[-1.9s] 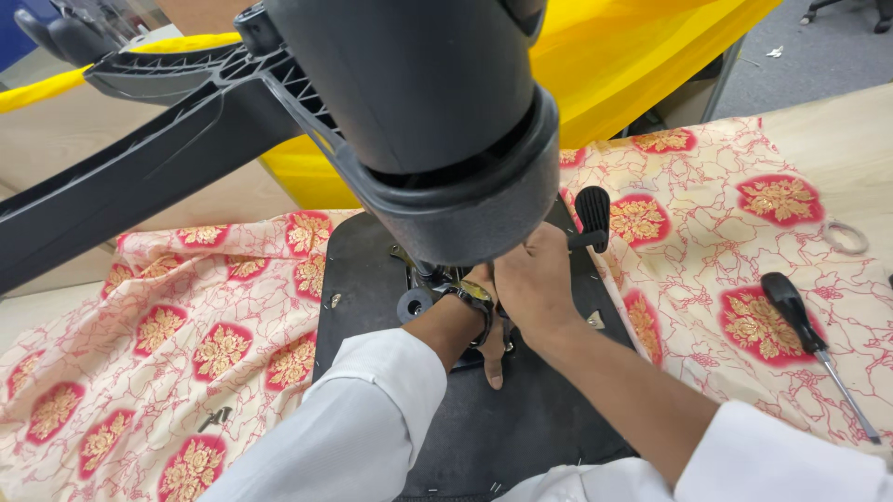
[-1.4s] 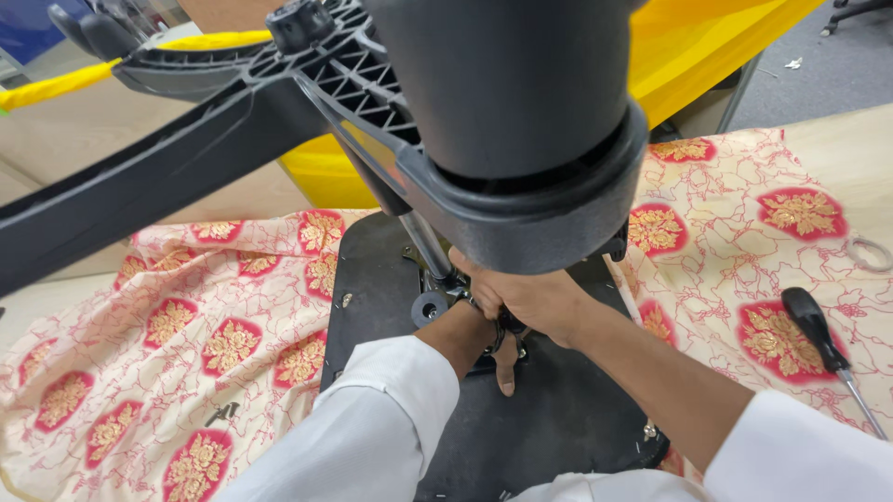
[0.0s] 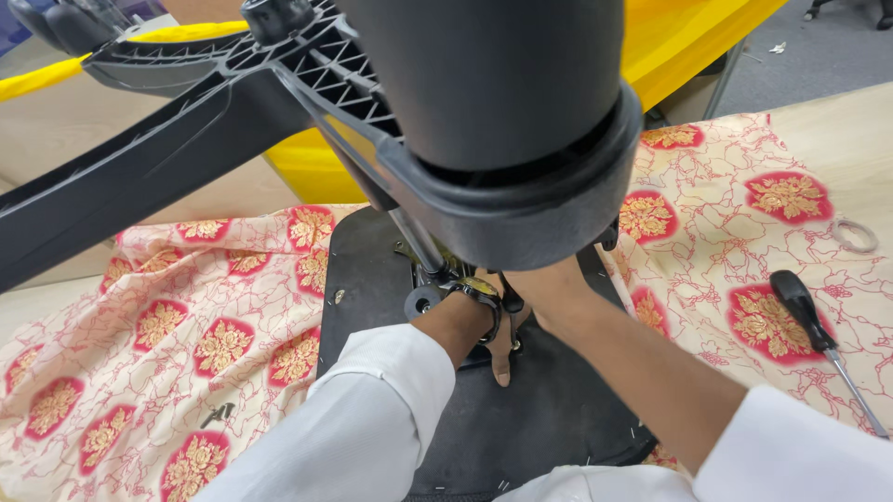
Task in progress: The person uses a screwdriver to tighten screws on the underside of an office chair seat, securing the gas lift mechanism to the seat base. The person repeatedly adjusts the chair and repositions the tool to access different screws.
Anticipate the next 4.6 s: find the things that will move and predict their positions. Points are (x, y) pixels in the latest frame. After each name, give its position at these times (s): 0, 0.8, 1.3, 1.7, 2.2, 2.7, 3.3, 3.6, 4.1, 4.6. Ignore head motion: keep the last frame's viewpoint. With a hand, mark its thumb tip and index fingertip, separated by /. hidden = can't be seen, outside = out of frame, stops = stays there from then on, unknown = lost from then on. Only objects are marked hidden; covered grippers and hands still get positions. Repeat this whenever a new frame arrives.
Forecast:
black-handled screwdriver: (512, 300) (526, 295) (537, 291) (526, 292) (513, 292) (511, 277) (509, 255) (505, 277) (511, 291) hidden
chair base with gas lift and mounting plate: (374, 184) (370, 162) (367, 162) hidden hidden hidden hidden hidden hidden hidden
left hand: (515, 297)/(506, 264) (523, 309)/(518, 261) (499, 382)/(516, 329) unknown
right hand: (491, 239)/(498, 223) (510, 200)/(504, 264) (520, 215)/(566, 257) (497, 232)/(501, 278) (497, 219)/(498, 248) (462, 234)/(482, 289) (466, 239)/(498, 215) (477, 274)/(517, 260) (505, 295)/(506, 287) (499, 296)/(525, 280)

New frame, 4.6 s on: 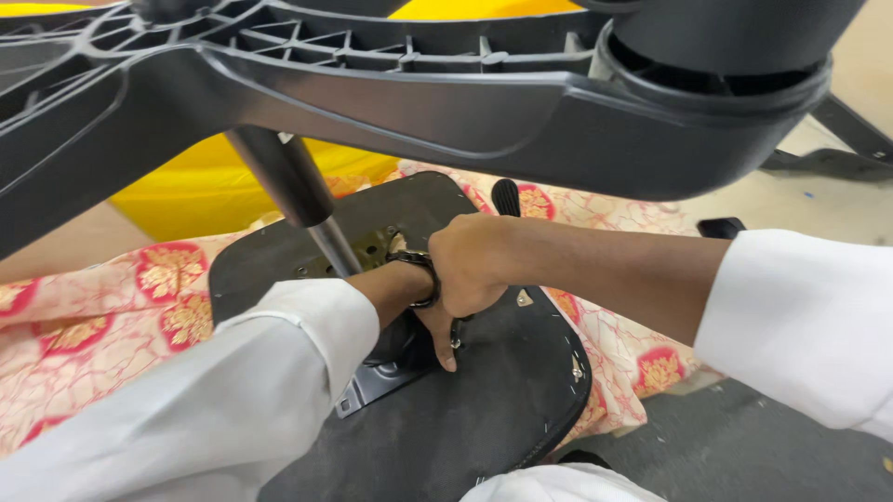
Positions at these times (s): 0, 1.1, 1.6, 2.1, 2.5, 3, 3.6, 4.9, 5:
black-handled screwdriver: hidden hidden (446, 292) (446, 309) (446, 306) (452, 325) (444, 331) (434, 315) (431, 322)
chair base with gas lift and mounting plate: hidden (322, 174) (340, 171) (373, 179) (362, 186) (372, 196) (376, 196) stops
right hand: (462, 301)/(478, 284) (489, 295)/(480, 289) (429, 277)/(469, 276) (463, 313)/(473, 286) (437, 300)/(482, 291) (488, 322)/(489, 307) (473, 336)/(480, 326) (437, 315)/(461, 303) (457, 318)/(466, 311)

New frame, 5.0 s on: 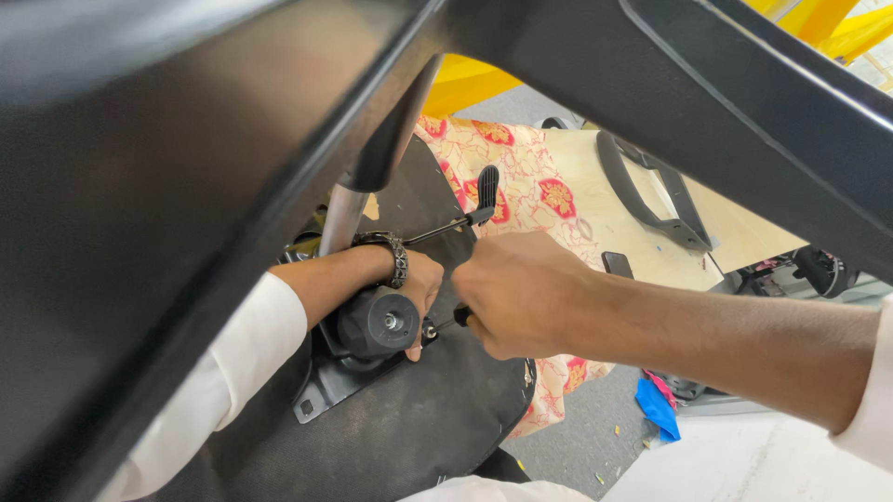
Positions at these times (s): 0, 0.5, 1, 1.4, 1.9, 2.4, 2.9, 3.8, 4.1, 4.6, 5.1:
black-handled screwdriver: (465, 315) (477, 311) (483, 297) (471, 307) (488, 303) (481, 288) (468, 303) (474, 300) (480, 283) (456, 314) (467, 296)
chair base with gas lift and mounting plate: (382, 142) (376, 142) (357, 124) (358, 129) (361, 125) (361, 118) (368, 132) (364, 119) (349, 114) (360, 123) (359, 116)
left hand: (408, 358)/(393, 323) (417, 354)/(397, 324) (417, 354)/(396, 322) (412, 355)/(393, 328) (415, 350)/(396, 322) (413, 345)/(394, 314) (411, 343)/(392, 304) (409, 340)/(392, 308) (410, 336)/(393, 302) (411, 332)/(394, 304) (408, 332)/(390, 296)
right hand: (498, 317)/(511, 312) (482, 310)/(502, 297) (493, 312)/(496, 295) (510, 316)/(504, 298) (487, 300)/(537, 303) (473, 306)/(492, 283) (502, 307)/(495, 298) (516, 310)/(511, 294) (469, 273)/(502, 268) (506, 329)/(501, 319) (485, 302)/(517, 292)

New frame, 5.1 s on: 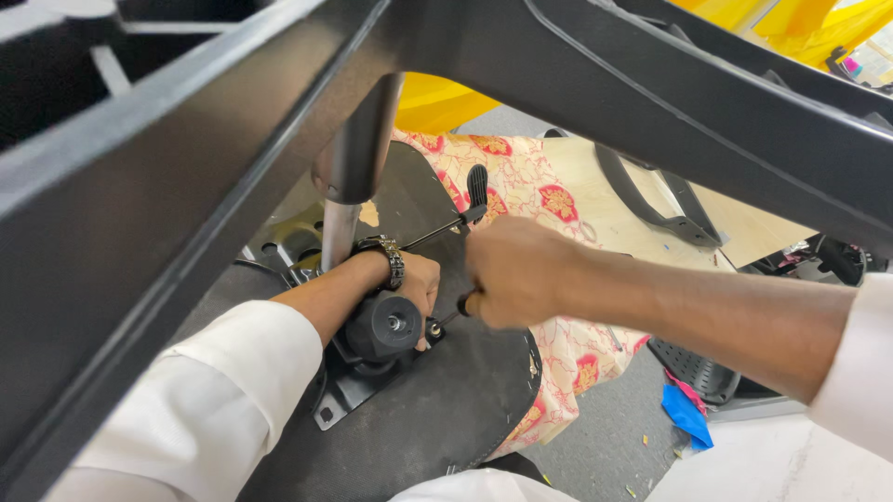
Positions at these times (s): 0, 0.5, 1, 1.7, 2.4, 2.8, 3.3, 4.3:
black-handled screwdriver: (467, 304) (478, 291) (468, 319) (467, 304) (470, 314) (488, 296) (563, 335) (547, 355)
chair base with gas lift and mounting plate: (357, 148) (357, 146) (358, 144) (365, 151) (375, 151) (359, 136) (314, 121) (233, 113)
left hand: (420, 345)/(399, 312) (423, 339)/(409, 322) (419, 340)/(399, 316) (417, 338)/(399, 316) (417, 320)/(403, 310) (418, 337)/(405, 312) (423, 339)/(408, 325) (418, 349)/(406, 335)
right hand: (485, 308)/(515, 297) (465, 320)/(465, 266) (504, 320)/(501, 309) (485, 315)/(499, 288) (485, 325)/(511, 308) (512, 305)/(496, 287) (563, 345)/(564, 359) (454, 356)/(455, 326)

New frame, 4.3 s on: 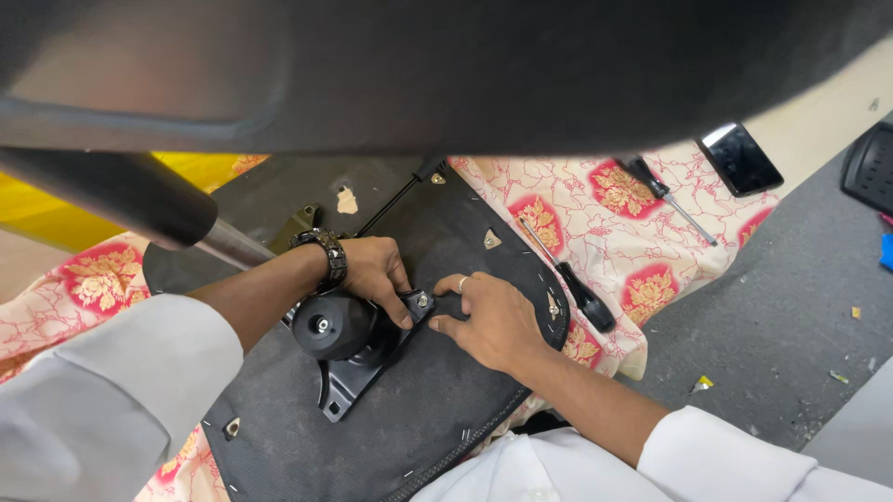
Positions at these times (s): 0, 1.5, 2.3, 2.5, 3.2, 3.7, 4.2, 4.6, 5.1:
chair base with gas lift and mounting plate: (139, 195) (259, 276) (170, 207) (175, 203) (186, 197) (199, 219) (229, 175) (236, 177) (223, 171)
left hand: (402, 327)/(404, 313) (422, 335)/(405, 320) (438, 331)/(409, 315) (457, 306)/(410, 298) (458, 286)/(417, 287) (457, 282)/(411, 290) (464, 278)/(432, 286) (468, 281)/(437, 284) (471, 260)/(428, 272)
right hand: (435, 328)/(440, 295) (450, 312)/(461, 305) (461, 308)/(466, 311) (466, 304)/(468, 307) (460, 298)/(464, 300) (452, 291)/(464, 293) (464, 301)/(470, 299) (465, 302)/(475, 302) (416, 284)/(431, 292)

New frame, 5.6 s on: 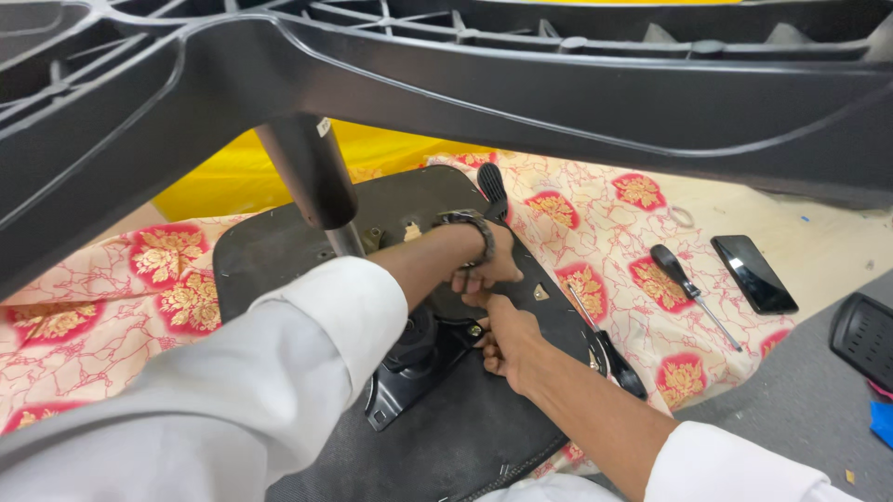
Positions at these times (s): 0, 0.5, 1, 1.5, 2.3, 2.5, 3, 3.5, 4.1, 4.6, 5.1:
black-handled screwdriver: (611, 354) (611, 354) (611, 354) (611, 354) (611, 354) (611, 354) (613, 354) (608, 333) (658, 305) (620, 356) (577, 270)
chair base with gas lift and mounting plate: (314, 174) (316, 163) (316, 168) (313, 163) (296, 154) (286, 161) (283, 151) (281, 168) (283, 166) (297, 154) (311, 161)
left hand: (517, 275)/(485, 283) (494, 372)/(494, 380) (437, 335)/(460, 349) (439, 338)/(456, 354) (441, 332)/(458, 344) (448, 332)/(457, 347) (460, 333)/(459, 346) (463, 332)/(458, 346) (470, 331)/(455, 346) (477, 330)/(457, 344) (434, 340)/(454, 333)
right hand: (477, 294)/(480, 322) (463, 289)/(478, 326) (469, 282)/(469, 331) (447, 304)/(471, 337) (499, 318)/(499, 326) (586, 276)/(592, 270) (575, 311)/(590, 311) (575, 267)/(565, 269) (581, 262)/(568, 279) (585, 324)/(535, 326) (569, 241)/(562, 219)

